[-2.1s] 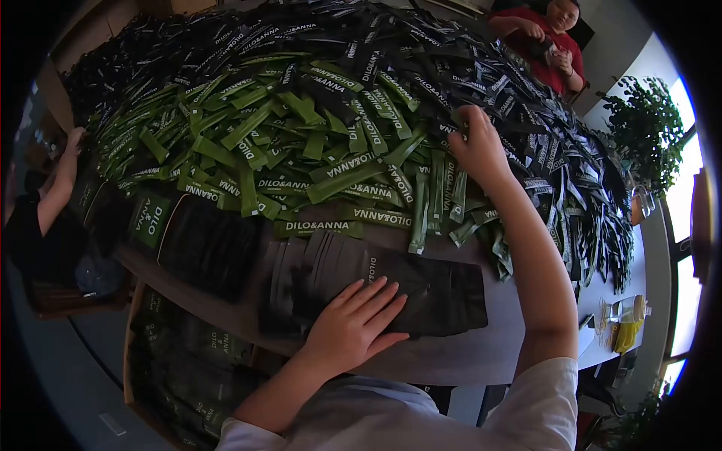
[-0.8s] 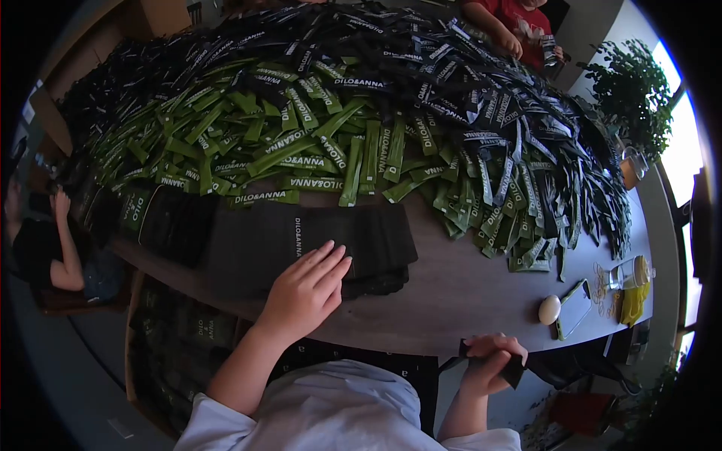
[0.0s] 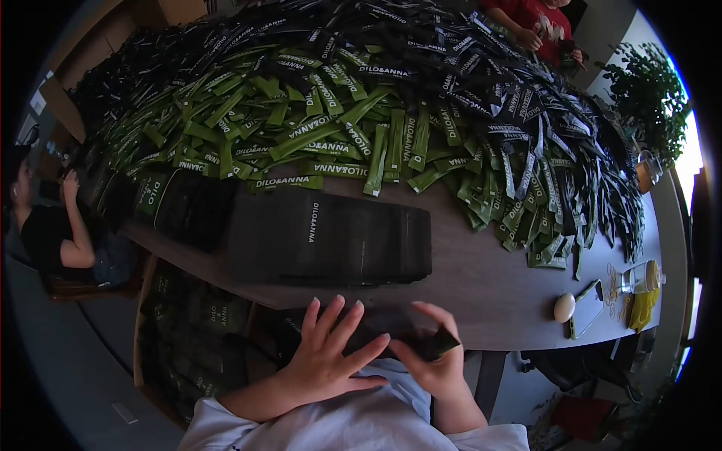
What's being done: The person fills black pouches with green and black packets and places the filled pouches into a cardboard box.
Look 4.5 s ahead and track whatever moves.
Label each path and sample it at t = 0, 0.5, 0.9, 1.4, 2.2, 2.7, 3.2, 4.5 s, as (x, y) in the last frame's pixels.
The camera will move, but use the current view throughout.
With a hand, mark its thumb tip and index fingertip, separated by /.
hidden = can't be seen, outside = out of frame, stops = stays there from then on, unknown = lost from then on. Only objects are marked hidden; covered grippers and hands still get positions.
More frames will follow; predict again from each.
black pouch: (367, 330) (353, 358) (364, 351) (365, 359) (357, 346) (368, 358) (354, 367) (181, 349)
bunch of green and black packets: (435, 343) (398, 372) (495, 362) (397, 359) hidden hidden hidden hidden
left hand: (378, 373)/(389, 338) (358, 374)/(376, 327) (368, 370)/(366, 314) (383, 382)/(354, 315) (364, 365)/(362, 307) (369, 360)/(365, 324) (344, 375)/(348, 362) (190, 346)/(175, 348)
right hand: (391, 347)/(407, 319) (380, 378)/(374, 358) (453, 369)/(447, 354) (367, 377)/(391, 323) (382, 369)/(381, 357) (390, 351)/(402, 335) (360, 368)/(369, 355) (375, 317)/(373, 322)

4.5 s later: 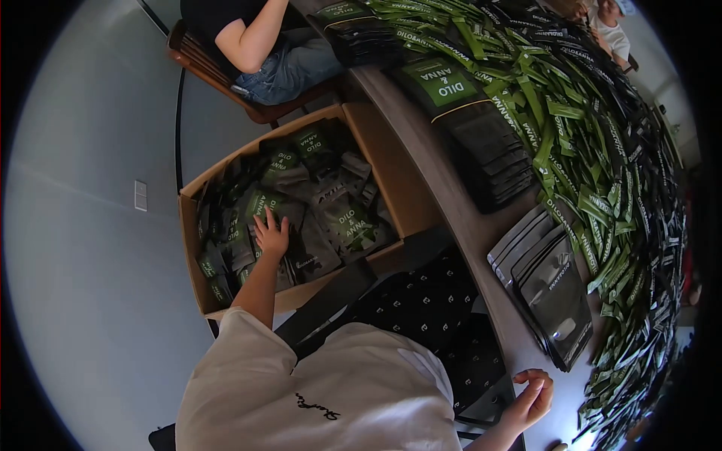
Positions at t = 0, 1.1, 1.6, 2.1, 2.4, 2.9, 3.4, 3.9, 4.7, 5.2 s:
black pouch: (555, 295) (555, 295) (555, 295) (555, 295) (555, 295) (549, 301) (557, 308) (551, 339) (534, 381) (534, 392)
bunch of green and black packets: hidden hidden (630, 313) (620, 260) (622, 412) (561, 445) (566, 416) (582, 391) (561, 417) (601, 427)
left hand: (288, 221)/(268, 207) (522, 298)/(538, 279) unknown
right hand: (543, 380)/(530, 378) (640, 326)/(650, 314) (632, 306)/(633, 303) (620, 265)/(625, 264) (627, 419)/(638, 409) (575, 420)/(575, 417) (570, 407)/(562, 412) (578, 394)/(586, 388) (553, 414)/(568, 403) (603, 426)/(606, 410)

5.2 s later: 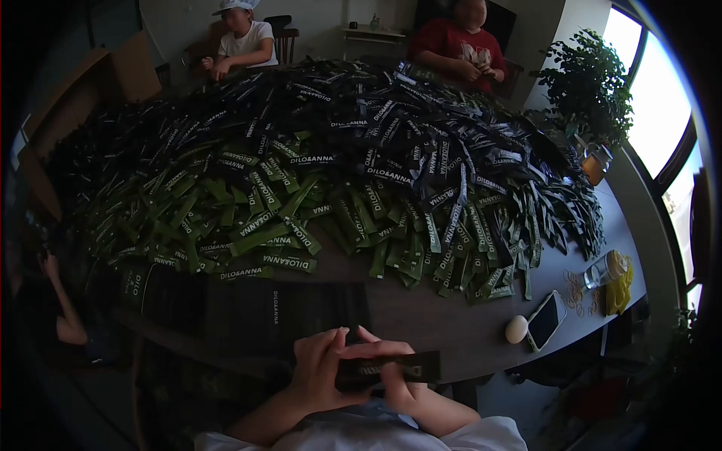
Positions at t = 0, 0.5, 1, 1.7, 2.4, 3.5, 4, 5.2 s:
black pouch: (352, 378) (346, 368) (333, 365) (171, 393) hidden hidden hidden hidden
bunch of green and black packets: hidden hidden hidden hidden hidden (368, 185) (466, 354) (448, 342)
left hand: (364, 387)/(341, 329) (362, 390)/(339, 331) (340, 362)/(327, 331) (146, 403)/(144, 391) (191, 370)/(191, 365) (312, 343)/(318, 316) (311, 344)/(321, 320) (306, 346)/(319, 325)
right hand: (395, 366)/(370, 357) (345, 383)/(344, 365) (351, 346)/(359, 328) (260, 395)/(253, 367) (422, 297)/(407, 304) (363, 198)/(377, 190) (467, 344)/(468, 332) (421, 339)/(421, 343)

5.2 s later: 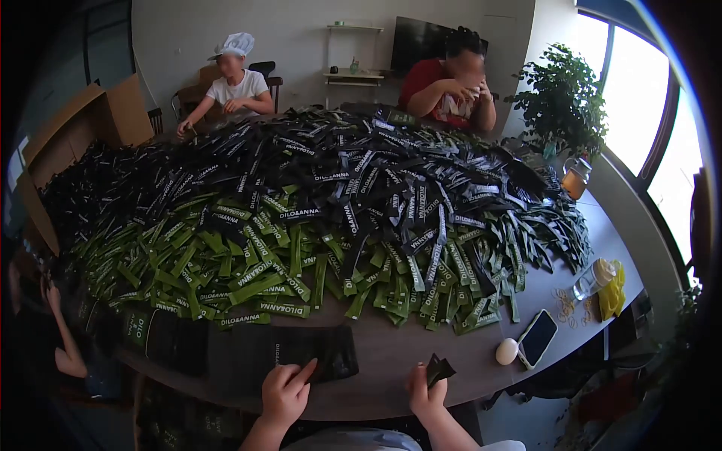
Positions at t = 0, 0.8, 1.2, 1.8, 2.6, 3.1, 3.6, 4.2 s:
black pouch: (302, 355) (315, 385) (320, 405) (343, 403) (330, 405) (329, 402) (331, 403) (341, 405)
bunch of green and black packets: (438, 370) (358, 394) (356, 407) (389, 400) hidden hidden hidden hidden
left hand: (305, 383)/(315, 363) (357, 413)/(342, 373) (345, 421)/(335, 378) (360, 416)/(330, 365) (347, 427)/(320, 363) (336, 418)/(324, 365) (340, 419)/(326, 364) (345, 410)/(331, 385)
right hand: (411, 369)/(412, 373) (343, 402)/(344, 387) (342, 413)/(347, 399) (358, 398)/(340, 387) (350, 413)/(344, 387) (349, 417)/(346, 409) (350, 415)/(342, 408) (347, 399)/(357, 378)

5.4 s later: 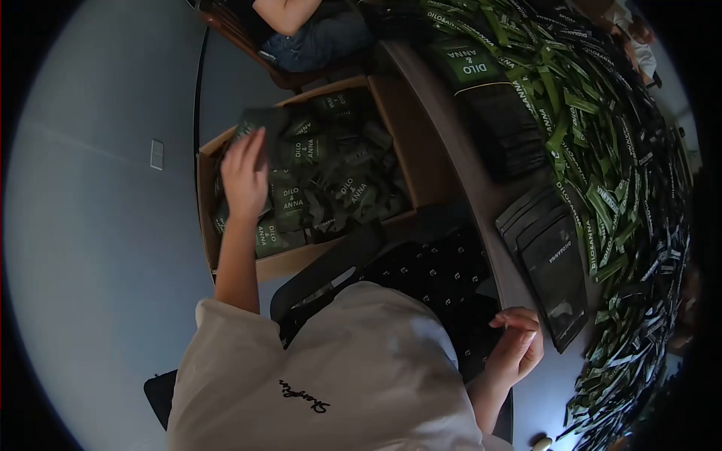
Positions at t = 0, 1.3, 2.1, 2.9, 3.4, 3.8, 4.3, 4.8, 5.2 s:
black pouch: (257, 141) (333, 136) hidden hidden hidden hidden hidden hidden hidden
black pouch: (555, 274) (555, 274) (555, 274) (555, 274) (555, 274) (554, 284) (564, 283) (565, 315) (531, 356)
bunch of green and black packets: hidden hidden hidden (638, 265) (582, 410) (541, 436) (543, 416) (572, 379) (547, 376)
left hand: (268, 165)/(267, 137) (347, 142)/(340, 131) (497, 218)/(514, 217) (515, 256)/(532, 244) (560, 326)/(583, 319) (541, 326)/(574, 317) (565, 303)/(591, 301) (553, 374)/(599, 360) (524, 376)/(594, 358)
right hand: (531, 332)/(507, 319) (535, 333)/(515, 332) (621, 327)/(634, 308) (635, 269)/(637, 270) (583, 415)/(585, 406) (553, 416)/(553, 410) (551, 404)/(546, 406) (566, 367)/(563, 365) (540, 368)/(544, 367)

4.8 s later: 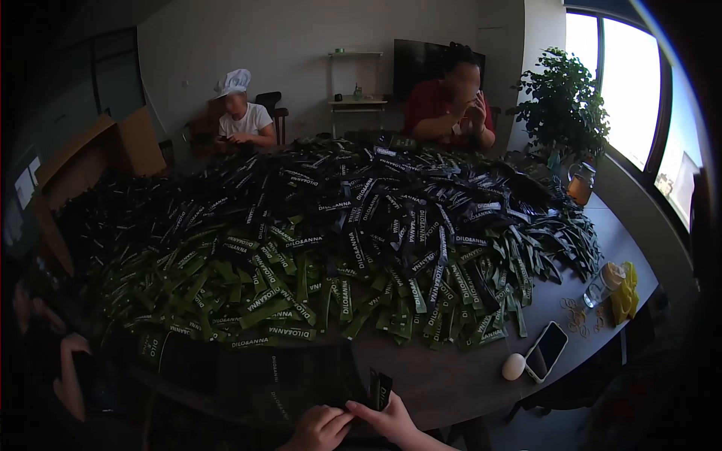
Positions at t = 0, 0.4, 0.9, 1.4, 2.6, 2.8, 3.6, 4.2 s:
black pouch: (299, 395) (333, 425) (333, 427) (341, 430) (338, 409) (345, 410) (340, 429) (319, 441)
bunch of green and black packets: (379, 389) (353, 419) (358, 416) (364, 425) hidden hidden hidden hidden
left hand: (343, 419)/(323, 390) (347, 436)/(327, 389) (342, 440)/(337, 403) (360, 438)/(315, 391) (346, 423)/(324, 362) (344, 420)/(332, 366) (336, 408)/(336, 405) (298, 446)/(294, 441)
right hand: (349, 402)/(355, 400) (331, 429)/(339, 422) (351, 417)/(366, 412) (335, 425)/(326, 396) (361, 413)/(363, 402) (367, 418)/(364, 407) (355, 408)/(359, 403) (310, 440)/(312, 433)

